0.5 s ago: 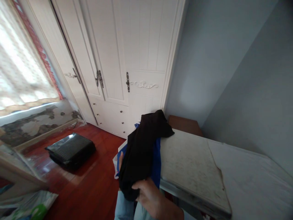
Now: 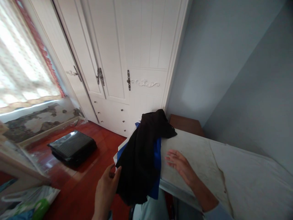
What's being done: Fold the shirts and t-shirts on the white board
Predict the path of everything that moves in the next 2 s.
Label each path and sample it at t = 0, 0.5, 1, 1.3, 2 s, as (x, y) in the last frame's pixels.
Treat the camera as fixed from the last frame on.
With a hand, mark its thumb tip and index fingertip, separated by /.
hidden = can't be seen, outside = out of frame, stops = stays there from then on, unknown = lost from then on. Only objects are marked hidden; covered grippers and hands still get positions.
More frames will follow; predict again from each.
left hand: (120, 165)/(115, 164) (146, 171)/(142, 158) (145, 170)/(139, 159) (150, 171)/(145, 159) (213, 200)/(210, 187)
right hand: (169, 154)/(169, 150) (168, 118)/(166, 119) (144, 120)/(145, 117) (150, 135)/(147, 134) outside

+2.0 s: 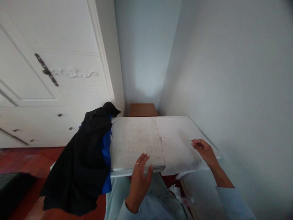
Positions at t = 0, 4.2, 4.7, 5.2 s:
white t-shirt with red print: (182, 142) (38, 122) (86, 138) (91, 159)
right hand: (191, 144)/(193, 144) (72, 9)/(81, 21) (62, 36)/(63, 43) (99, 119)/(95, 115)

